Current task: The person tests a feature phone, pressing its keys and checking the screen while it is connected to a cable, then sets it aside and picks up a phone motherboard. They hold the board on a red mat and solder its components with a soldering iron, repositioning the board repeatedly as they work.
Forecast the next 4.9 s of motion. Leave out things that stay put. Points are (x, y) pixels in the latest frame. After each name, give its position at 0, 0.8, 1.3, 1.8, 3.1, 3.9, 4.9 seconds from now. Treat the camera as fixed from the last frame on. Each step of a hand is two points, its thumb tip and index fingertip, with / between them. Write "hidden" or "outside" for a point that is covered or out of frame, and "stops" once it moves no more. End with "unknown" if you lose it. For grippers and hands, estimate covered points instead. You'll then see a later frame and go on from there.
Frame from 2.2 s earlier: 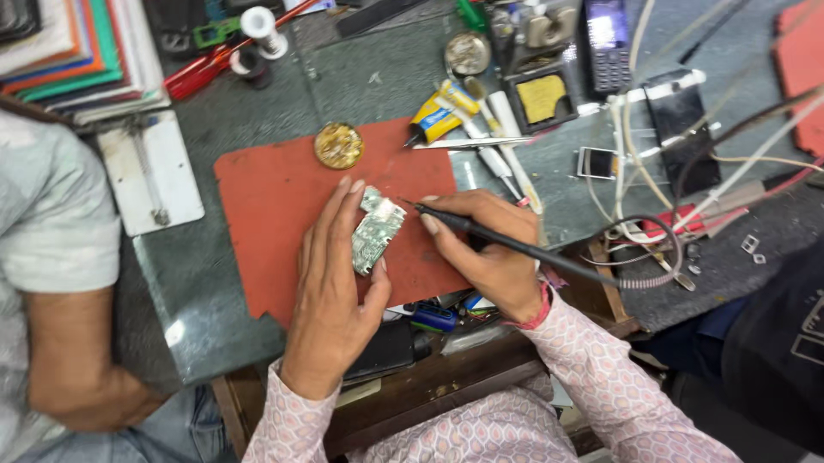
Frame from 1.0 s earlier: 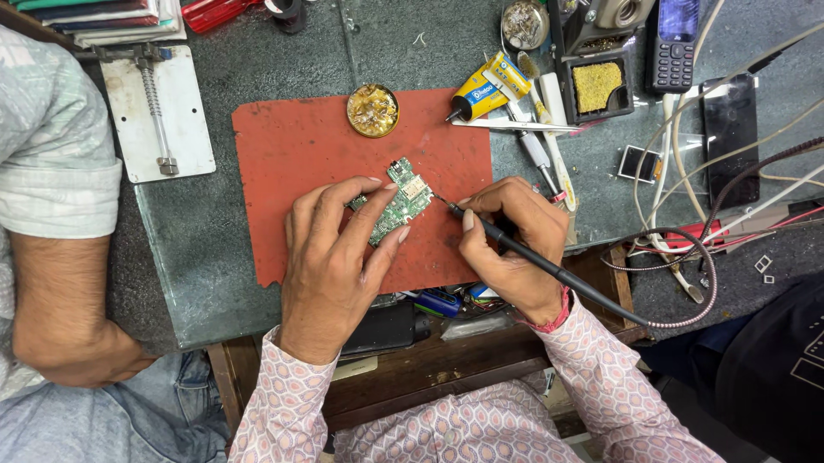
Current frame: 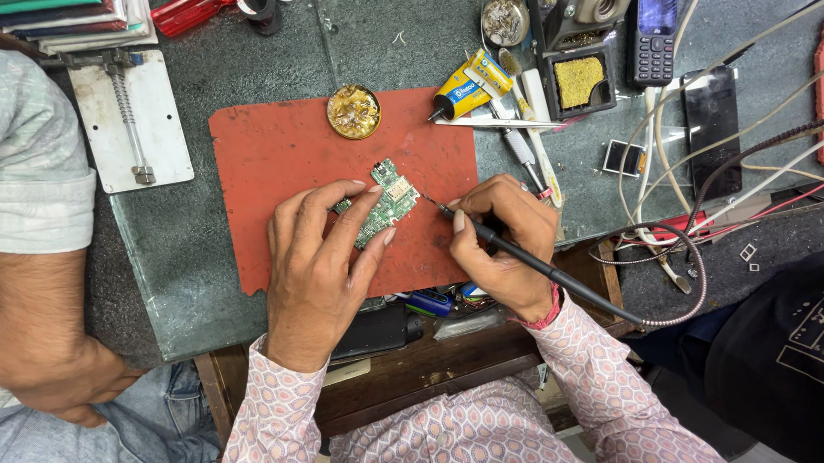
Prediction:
green phone circuit board: (385, 206) (384, 207) (385, 205) (385, 205) (398, 224) stops
left hand: (388, 238)/(375, 190) (390, 238)/(375, 190) (390, 238)/(375, 190) (391, 237)/(377, 190) (411, 272)/(394, 195) stops
right hand: (461, 215)/(467, 215) (458, 217)/(461, 218) (457, 217)/(460, 215) (458, 215)/(461, 215) (445, 211)/(449, 199) stops

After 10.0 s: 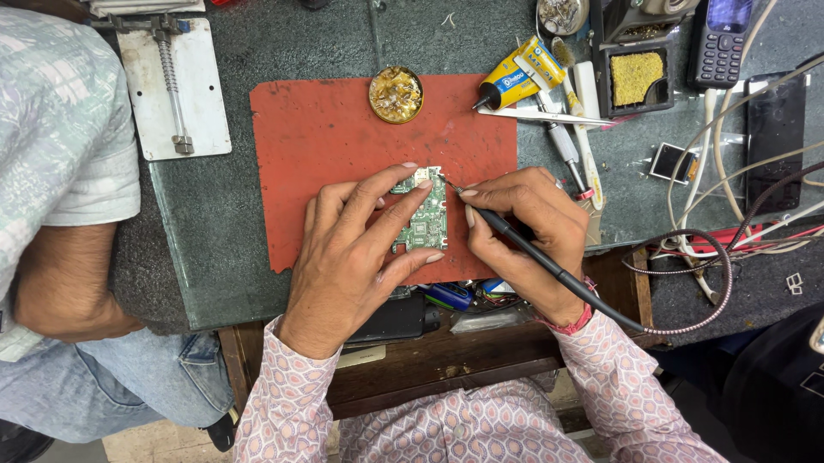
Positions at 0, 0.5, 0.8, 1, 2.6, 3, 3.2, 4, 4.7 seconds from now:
black corded soldering iron: (536, 253) (531, 255) (533, 255) (531, 257) (538, 254) (536, 253) (537, 251) (553, 243) (544, 249)
right hand: (472, 211)/(473, 197) (466, 214)/(469, 200) (467, 212)/(470, 200) (466, 214)/(469, 203) (471, 210)/(472, 199) (471, 210)/(470, 196) (471, 206)/(472, 192) (482, 200)/(489, 190) (472, 200)/(480, 194)

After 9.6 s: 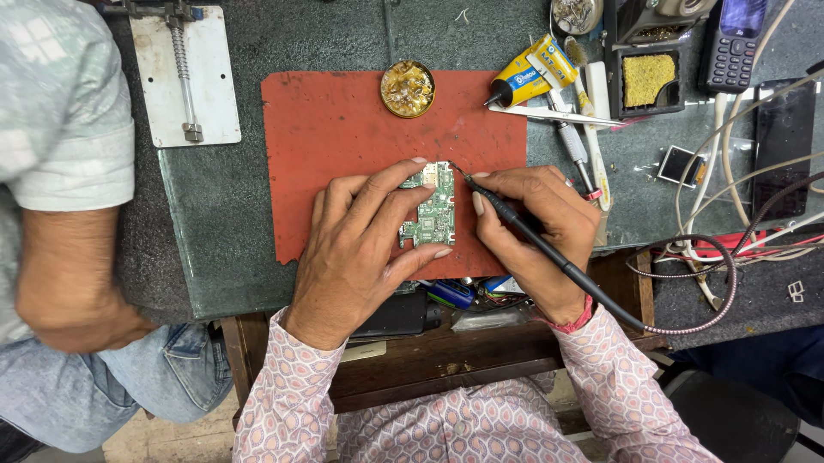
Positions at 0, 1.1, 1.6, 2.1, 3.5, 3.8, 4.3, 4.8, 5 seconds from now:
black corded soldering iron: (546, 247) (541, 257) (545, 257) (547, 255) (558, 258) stops
right hand: (481, 198)/(487, 178) (479, 206)/(481, 192) (482, 211)/(484, 197) (483, 210)/(486, 196) (487, 202)/(494, 200) stops

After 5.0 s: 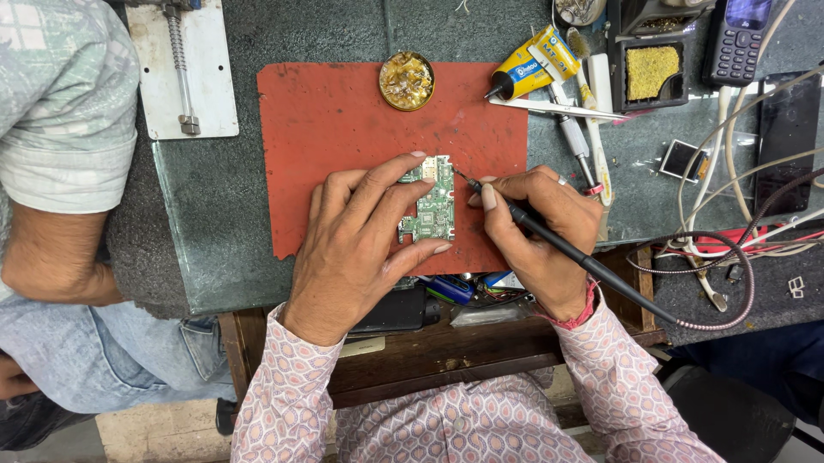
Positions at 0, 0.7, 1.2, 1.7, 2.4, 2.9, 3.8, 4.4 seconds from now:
black corded soldering iron: (564, 247) (570, 251) (569, 248) (568, 246) (547, 252) stops
right hand: (491, 190)/(493, 190) (492, 194)/(497, 198) (491, 191)/(493, 194) (493, 190)/(496, 190) (480, 203)/(487, 188) stops

